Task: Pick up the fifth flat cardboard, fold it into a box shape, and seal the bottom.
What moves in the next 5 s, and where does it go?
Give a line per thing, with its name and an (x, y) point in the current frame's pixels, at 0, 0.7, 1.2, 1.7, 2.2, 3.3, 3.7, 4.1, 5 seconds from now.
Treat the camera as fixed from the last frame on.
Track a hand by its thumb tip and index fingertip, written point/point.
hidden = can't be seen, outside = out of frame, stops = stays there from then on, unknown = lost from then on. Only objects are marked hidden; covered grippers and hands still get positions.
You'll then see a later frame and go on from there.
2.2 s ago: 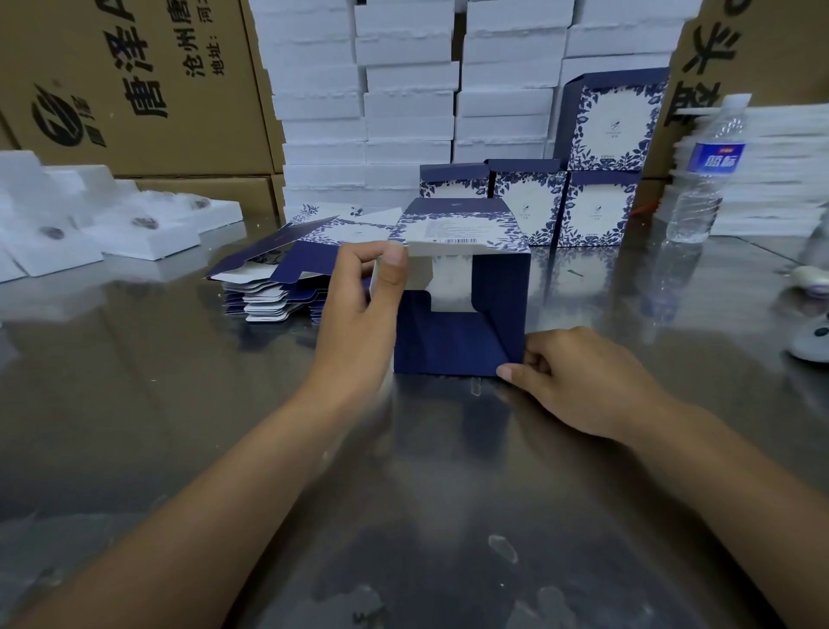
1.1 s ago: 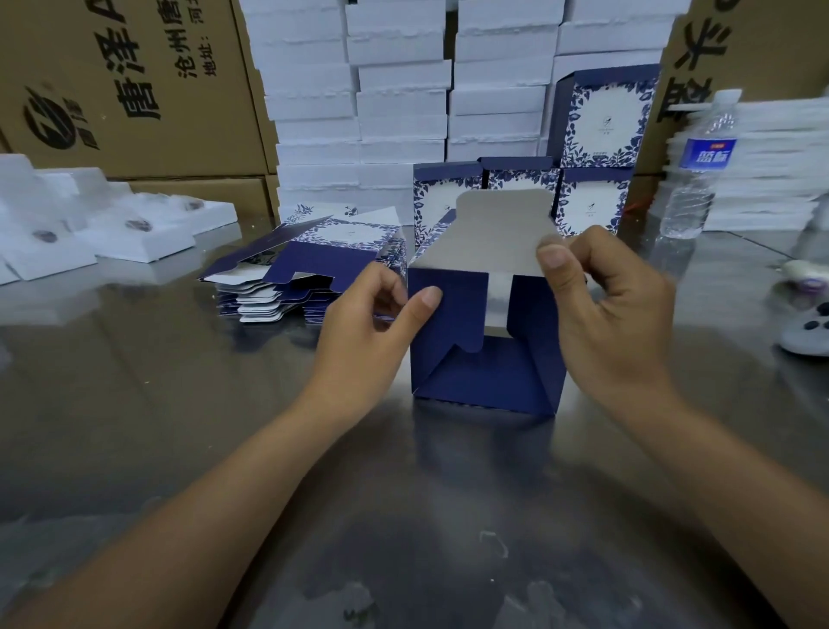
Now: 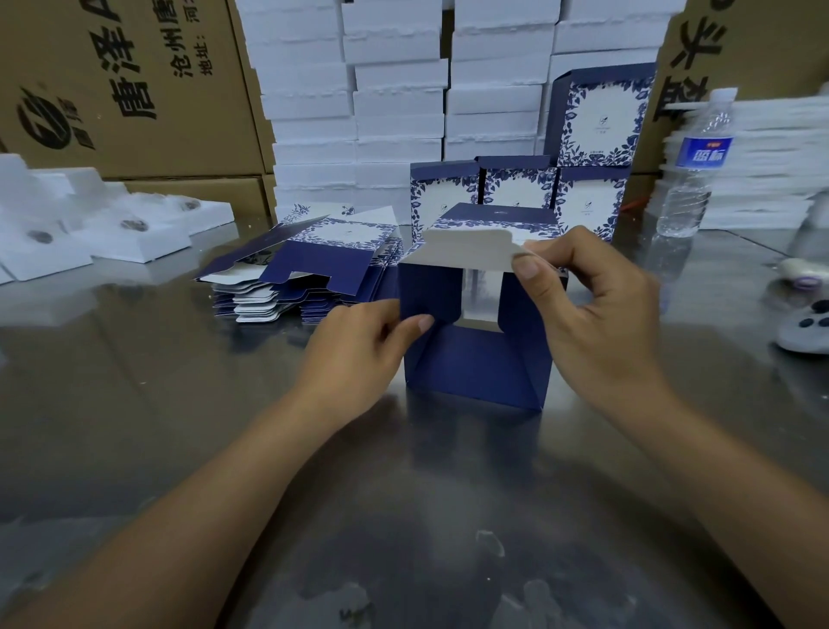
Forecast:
navy floral cardboard box: (478, 309) (478, 308) (478, 307) (491, 308) (485, 304) (467, 317) (469, 323) (468, 317) (463, 306)
left hand: (425, 306)/(394, 336) (433, 335)/(389, 364) (427, 353)/(399, 376) (429, 365)/(409, 373) (441, 343)/(415, 351) (426, 277)/(428, 256) (442, 279)/(441, 278) (430, 278)/(430, 272) (394, 260)/(395, 267)
right hand: (523, 250)/(521, 271) (529, 248)/(523, 270) (526, 248)/(529, 272) (546, 238)/(547, 279) (513, 271)/(514, 255) (491, 287)/(483, 270) (477, 276)/(479, 275) (495, 274)/(500, 271) (530, 256)/(528, 241)

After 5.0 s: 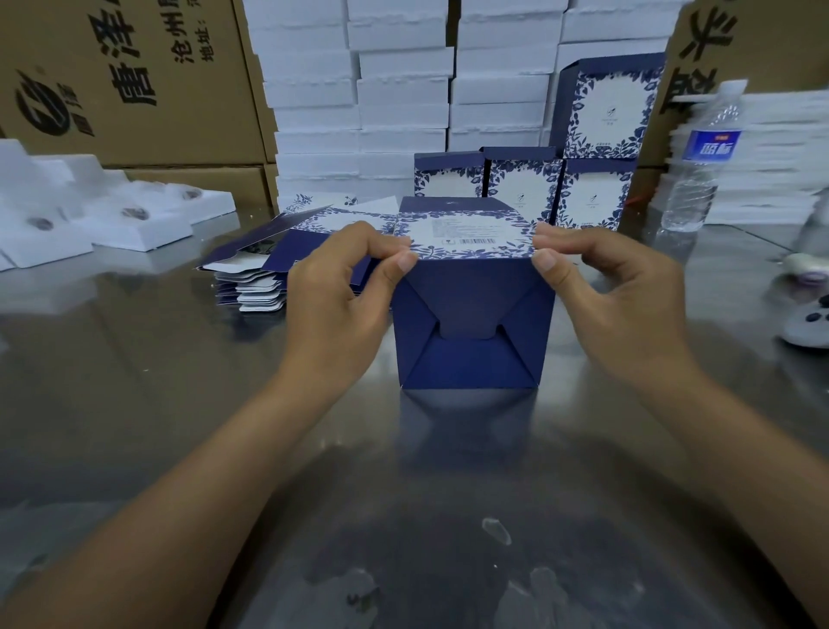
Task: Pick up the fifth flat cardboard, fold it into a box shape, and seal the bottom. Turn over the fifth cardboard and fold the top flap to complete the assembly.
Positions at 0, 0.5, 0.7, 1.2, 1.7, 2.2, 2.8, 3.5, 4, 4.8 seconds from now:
navy floral cardboard box: (470, 296) (471, 295) (467, 294) (463, 294) (440, 271) (490, 231) (489, 225) (521, 204) (516, 211) (442, 207)
left hand: (401, 248)/(402, 256) (417, 256)/(397, 223) (436, 291)/(408, 222) (422, 276)/(395, 208) (355, 254)/(386, 257) (358, 248)/(372, 248) (498, 315)/(349, 159) (526, 339)/(391, 140) (528, 337)/(399, 135) (474, 268)/(369, 135)
right hand: (539, 246)/(537, 230) (537, 238)/(539, 244) (493, 295)/(512, 234) (498, 275)/(514, 226) (517, 260)/(516, 280) (575, 222)/(563, 206) (475, 283)/(491, 301) (478, 257)/(470, 275) (468, 294)/(470, 273) (476, 274)/(470, 213)

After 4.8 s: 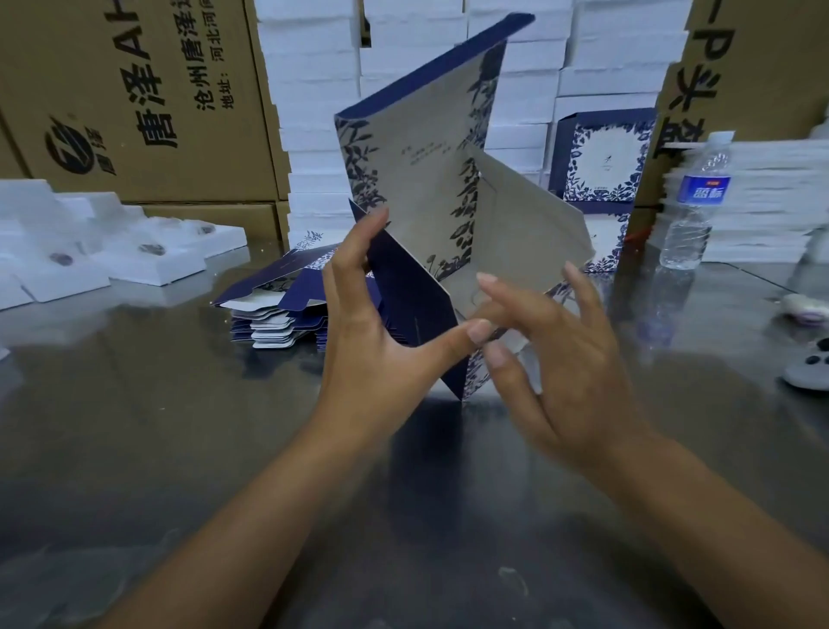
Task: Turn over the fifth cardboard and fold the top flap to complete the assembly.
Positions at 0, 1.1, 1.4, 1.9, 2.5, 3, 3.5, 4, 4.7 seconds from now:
navy floral cardboard box: (460, 266) (483, 349) (482, 351) (477, 354) (473, 362) (479, 364) (470, 379) (488, 381) (491, 380)
left hand: (489, 322)/(394, 201) (462, 303)/(474, 323) (467, 299)/(470, 327) (442, 289)/(446, 320) (394, 270)/(412, 294) (379, 276)/(382, 319) (374, 270)/(402, 264) (396, 280)/(414, 264) (410, 288)/(428, 267)
right hand: (491, 326)/(485, 269) (486, 302)/(492, 327) (486, 302)/(493, 336) (514, 292)/(517, 336) (538, 292)/(539, 347) (557, 283)/(533, 293) (537, 281)/(541, 275) (546, 290)/(541, 315) (527, 292)/(534, 304)

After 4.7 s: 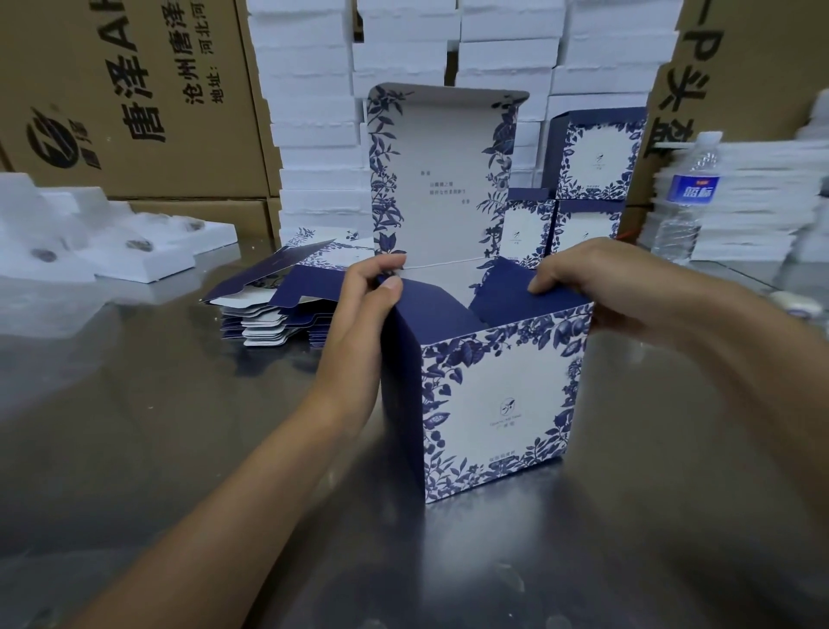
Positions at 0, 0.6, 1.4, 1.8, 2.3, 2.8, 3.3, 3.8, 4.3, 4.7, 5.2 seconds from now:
navy floral cardboard box: (486, 376) (493, 378) (495, 381) (497, 386) (512, 403) (516, 404) (516, 404) (520, 409) (513, 411) (524, 410) (520, 347)
left hand: (405, 283)/(422, 262) (408, 286)/(425, 269) (406, 285)/(397, 261) (397, 284)/(418, 271) (430, 279)/(451, 288) (482, 281)/(482, 297) (465, 278)/(463, 294) (458, 267)/(463, 283) (468, 264)/(441, 281) (545, 371)/(502, 354) (511, 297)/(510, 290)
right hand: (522, 288)/(528, 300) (503, 270)/(514, 281) (500, 262)/(511, 266) (534, 235)/(519, 270) (492, 262)/(494, 285) (480, 272)/(495, 278) (506, 273)/(510, 296) (546, 264)/(543, 293) (565, 263)/(556, 299) (574, 255)/(560, 311) (525, 285)/(524, 280)

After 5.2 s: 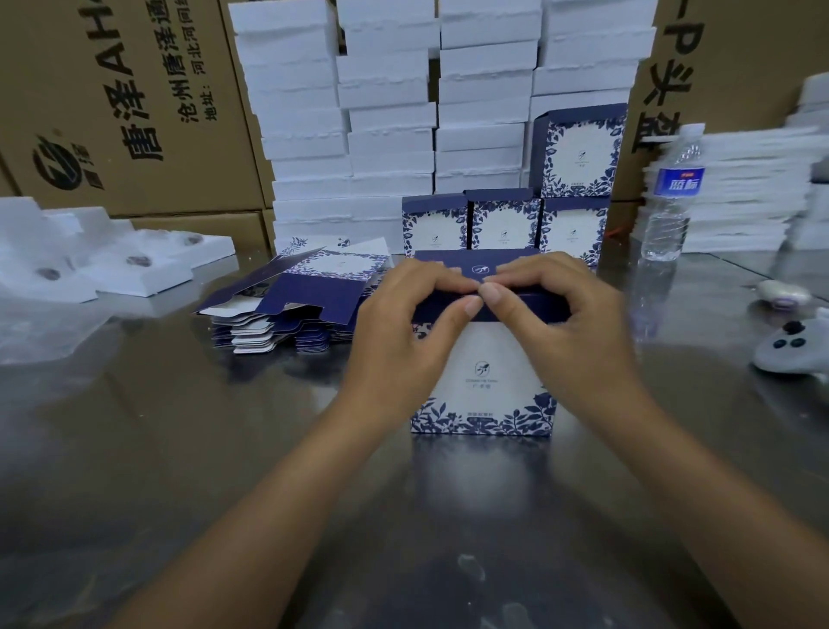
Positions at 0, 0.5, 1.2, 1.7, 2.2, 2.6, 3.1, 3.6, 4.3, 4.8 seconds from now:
navy floral cardboard box: (483, 344) (477, 342) (475, 336) (475, 335) (474, 333) (475, 327) (493, 308) (494, 169) hidden hidden
left hand: (473, 296)/(473, 289) (443, 284)/(458, 282) (431, 288)/(437, 275) (422, 278)/(434, 284) (424, 282)/(432, 278) (430, 289)/(430, 270) (463, 329)/(456, 271) (428, 344)/(440, 334) unknown
right hand: (484, 284)/(483, 279) (485, 283)/(486, 274) (510, 274)/(507, 282) (534, 272)/(519, 271) (546, 261)/(513, 271) (443, 357)/(504, 258) (453, 345)/(545, 246) (464, 207)/(548, 107) unknown

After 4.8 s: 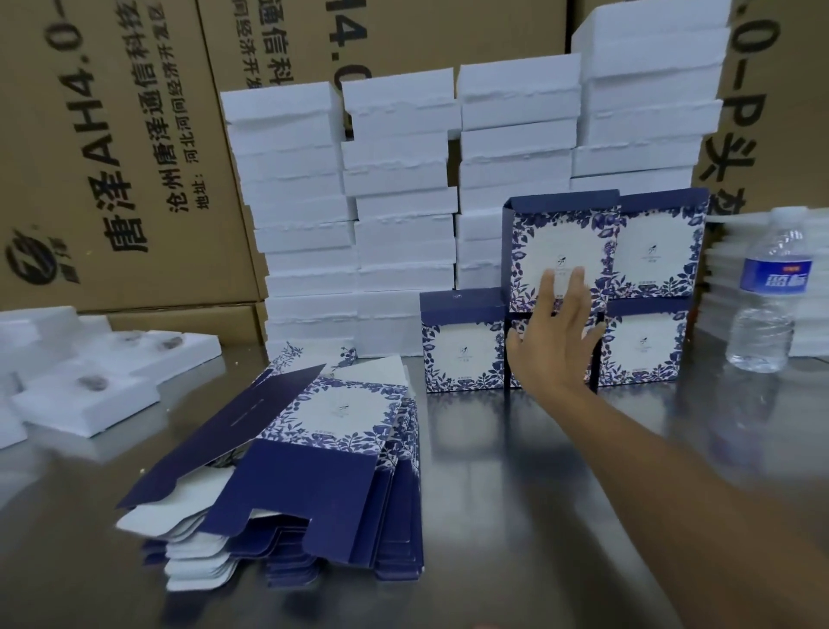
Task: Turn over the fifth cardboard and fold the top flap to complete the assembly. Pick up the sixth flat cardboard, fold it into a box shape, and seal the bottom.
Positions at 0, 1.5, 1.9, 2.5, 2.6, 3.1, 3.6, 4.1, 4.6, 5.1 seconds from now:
navy floral cardboard box: (291, 428) hidden hidden (572, 524) (585, 546) (571, 545) (538, 537) (545, 565) outside outside

